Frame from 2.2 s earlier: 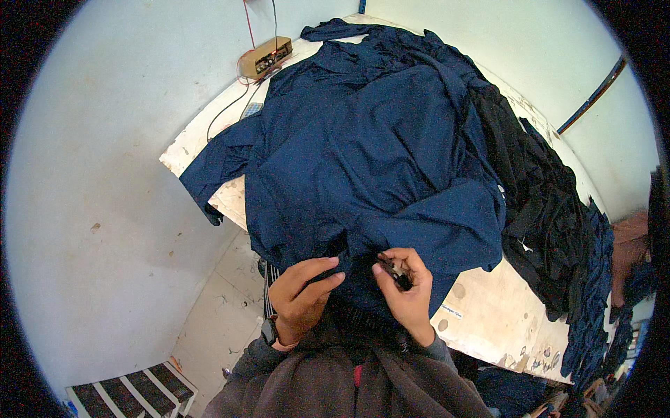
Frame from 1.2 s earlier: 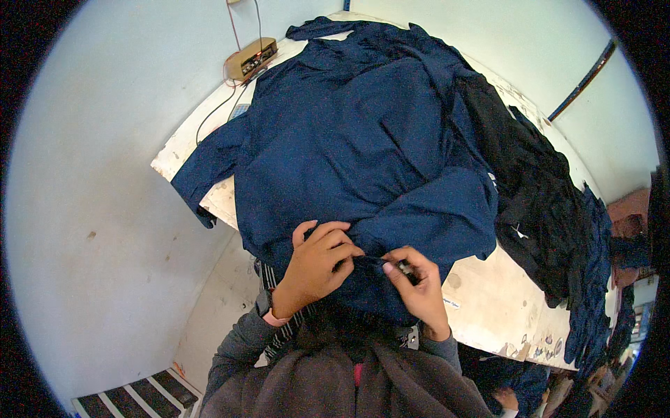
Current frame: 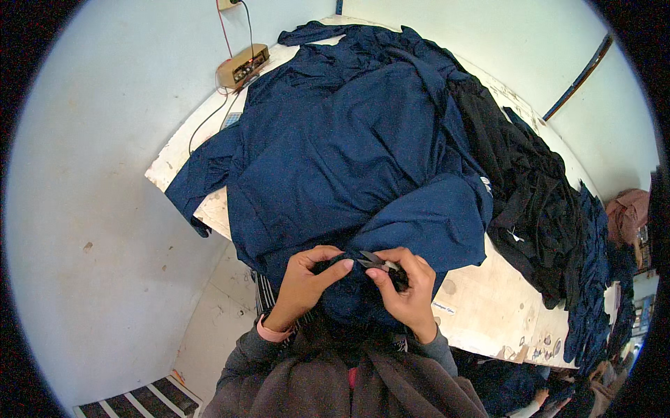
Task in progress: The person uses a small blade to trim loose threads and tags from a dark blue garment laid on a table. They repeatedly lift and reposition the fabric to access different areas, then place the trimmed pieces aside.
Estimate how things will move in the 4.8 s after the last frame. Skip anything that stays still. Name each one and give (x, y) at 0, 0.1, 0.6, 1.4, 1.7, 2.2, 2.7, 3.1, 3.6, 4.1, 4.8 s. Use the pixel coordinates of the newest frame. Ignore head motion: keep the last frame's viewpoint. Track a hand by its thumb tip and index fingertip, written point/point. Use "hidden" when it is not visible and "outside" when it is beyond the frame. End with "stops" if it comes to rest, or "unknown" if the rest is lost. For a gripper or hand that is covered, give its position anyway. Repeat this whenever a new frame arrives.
navy blue shirt with white flower print: (345, 183) (345, 186) (344, 183) (340, 187) (340, 187) (342, 175) (340, 180) (346, 183) (356, 195) (352, 177) (343, 183)
black thread snips: (382, 265) (380, 268) (393, 260) (390, 248) (377, 267) (369, 290) (360, 314) (352, 332) (472, 319) (536, 301) (355, 283)
left hand: (349, 264)/(345, 260) (350, 267)/(346, 264) (314, 244)/(317, 232) (299, 276)/(264, 263) (303, 277)/(292, 277) (348, 299)/(345, 290) (340, 318)/(344, 305) (318, 326)/(331, 315) (274, 243)/(279, 238) (199, 223)/(201, 214) (287, 286)/(268, 273)
right hand: (366, 270)/(377, 259) (366, 271)/(376, 261) (364, 256)/(372, 250) (365, 251)/(372, 244) (359, 259)/(360, 250) (364, 317)/(350, 311) (363, 315)/(351, 311) (351, 328)/(334, 302) (568, 273)/(578, 262) (529, 299)/(536, 293) (356, 286)/(353, 260)

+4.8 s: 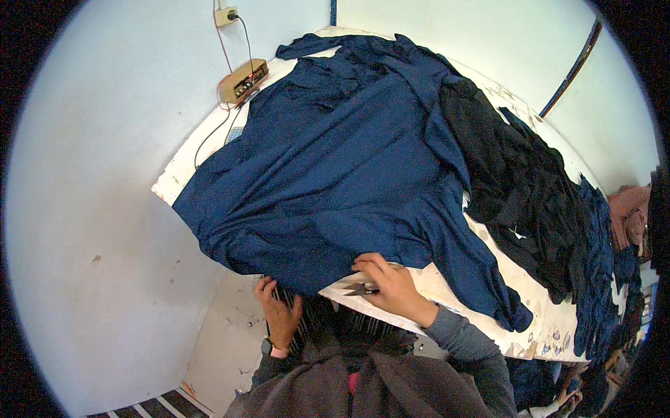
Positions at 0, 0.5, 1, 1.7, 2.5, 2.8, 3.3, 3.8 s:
navy blue shirt with white flower print: (345, 193) (335, 214) (407, 238) (326, 229) (329, 247) (345, 254) (342, 255) (332, 256)
black thread snips: (362, 289) (383, 261) (386, 252) (391, 238) (381, 237) (478, 303) (479, 312) (424, 317)
left hand: (295, 295)/(276, 284) (204, 382)/(212, 372) (355, 353)/(355, 341) (195, 318)/(188, 321) (173, 303)/(168, 300) (184, 311)/(176, 306) (171, 308)/(163, 305) (143, 301)/(128, 290)
right hand: (363, 293)/(359, 267) (391, 265)/(386, 243) (584, 326)/(602, 315) (367, 256)/(369, 217) (393, 238)/(377, 227) (479, 306)/(470, 295) (468, 318)/(468, 306) (429, 320)/(421, 306)

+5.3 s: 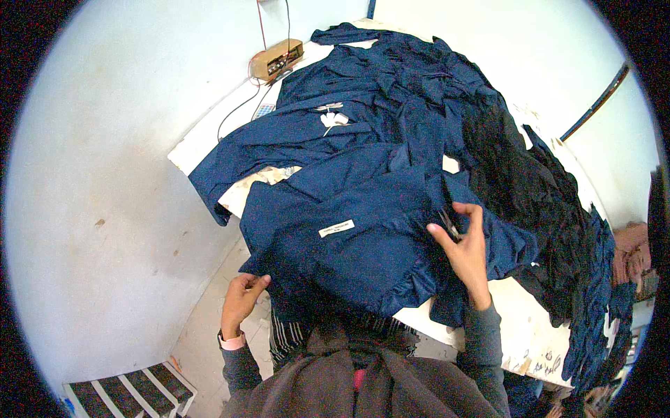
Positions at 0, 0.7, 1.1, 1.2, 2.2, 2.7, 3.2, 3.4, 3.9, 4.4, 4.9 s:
navy blue shirt with white flower print: (361, 235) (375, 239) (379, 237) (374, 236) (400, 245) (350, 259) (405, 70) (423, 162) (390, 229) (391, 234) (388, 244)
black thread snips: (450, 224) (511, 195) (513, 204) (511, 206) (441, 295) hidden hidden hidden (505, 271) (370, 192) (477, 247)
left hand: (268, 281)/(261, 285) (288, 251)/(291, 233) (273, 225)/(276, 208) (268, 220)/(271, 204) (316, 229)/(327, 208) (246, 54)/(234, 59) unknown
right hand: (434, 226)/(456, 206) (498, 192)/(497, 192) (502, 205)/(501, 204) (498, 206)/(498, 205) (412, 310)/(421, 296) (400, 359)/(397, 351) unknown

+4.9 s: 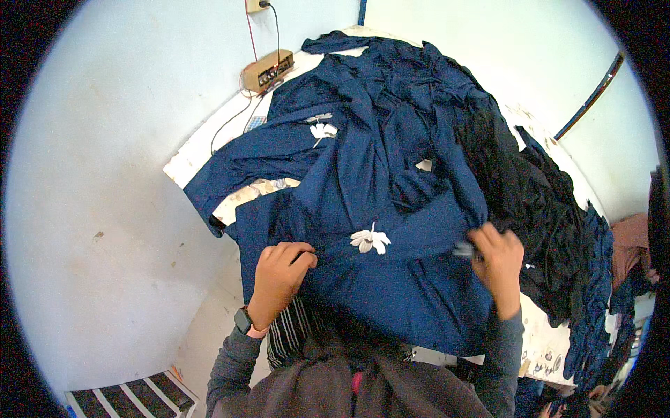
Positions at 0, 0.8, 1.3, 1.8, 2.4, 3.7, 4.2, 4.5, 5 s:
navy blue shirt with white flower print: (377, 251) (364, 258) (371, 254) (392, 265) (411, 259) (360, 258) (355, 257) (348, 258) (354, 256)
black thread snips: (467, 251) (445, 260) (452, 214) hidden hidden (429, 227) (454, 220) (464, 217) (390, 222)
left hand: (307, 265)/(311, 261) (170, 278)/(166, 275) (286, 263)/(288, 243) (242, 209)/(250, 222) (365, 313)/(366, 296) (243, 217)/(244, 231) (215, 196)/(220, 202) (247, 210)/(247, 217) (320, 212)/(319, 195)
right hand: (474, 252)/(470, 235) (431, 262)/(433, 248) (459, 219)/(456, 194) (636, 249)/(640, 242) (515, 186)/(520, 178) (437, 235)/(440, 209) (520, 239)/(523, 229) (453, 221)/(460, 215) (396, 230)/(403, 218)

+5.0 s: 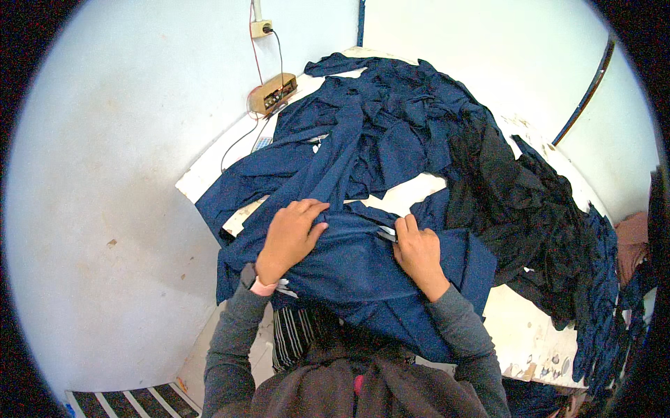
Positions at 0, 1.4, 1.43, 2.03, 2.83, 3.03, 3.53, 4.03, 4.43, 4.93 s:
navy blue shirt with white flower print: (356, 266) (354, 275) (354, 275) (351, 267) (357, 264) (347, 269) (302, 256) (302, 256) (302, 256) (339, 268)
black thread snips: (389, 234) (488, 253) (492, 250) (467, 227) (472, 240) (457, 241) (352, 281) (335, 273) (415, 235) (403, 216)
loose blue thread scrap: hidden hidden hidden hidden (248, 234) (232, 258) (265, 288) (277, 302) (172, 291) hidden
left hand: (322, 225)/(321, 210) (174, 218)/(184, 220) (169, 220)/(180, 218) (259, 222)/(256, 210) (238, 235)/(238, 230) (214, 259)/(217, 255) (249, 286)/(245, 285) (251, 300)/(253, 298) (168, 304)/(165, 294) (175, 321)/(162, 328)
right hand: (395, 241)/(401, 229) (469, 267)/(471, 262) (473, 261)/(476, 256) (448, 234)/(453, 233) (453, 242)/(458, 243) (445, 244)/(450, 240) (347, 286)/(356, 271) (333, 281)/(342, 275) (390, 231)/(408, 216) (393, 218)/(399, 213)

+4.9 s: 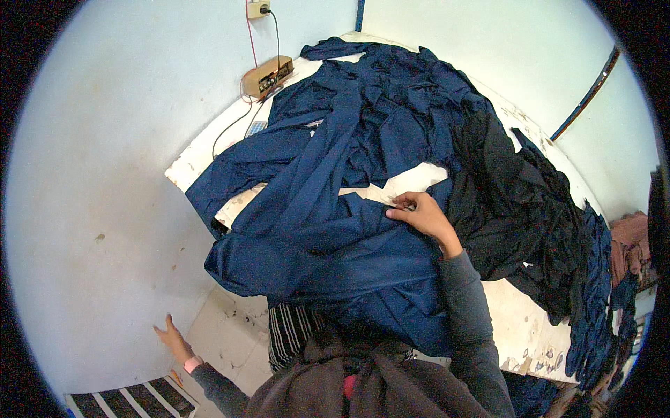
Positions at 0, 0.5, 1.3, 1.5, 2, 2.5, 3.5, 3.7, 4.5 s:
navy blue shirt with white flower print: (340, 261) (379, 272) (374, 283) (377, 283) (377, 285) (374, 281) (376, 288) (375, 289) (340, 270)
black thread snips: (404, 206) (429, 212) (410, 243) (406, 258) (408, 257) (425, 247) (414, 264) (413, 264) (455, 266)
left hand: (168, 314)/(155, 322) (366, 250)/(355, 207) (374, 254)/(381, 231) (377, 259)/(385, 232) (383, 264)/(387, 229) (375, 255)/(358, 214) (373, 256)/(360, 212) (375, 257)/(375, 228) (191, 194)/(166, 162)
right hand: (395, 208)/(400, 203) (404, 219)/(402, 215) (397, 248)/(407, 242) (392, 259)/(406, 257) (396, 259)/(408, 254) (410, 250)/(421, 243) (401, 264)/(411, 259) (399, 265)/(409, 258) (435, 283)/(436, 276)

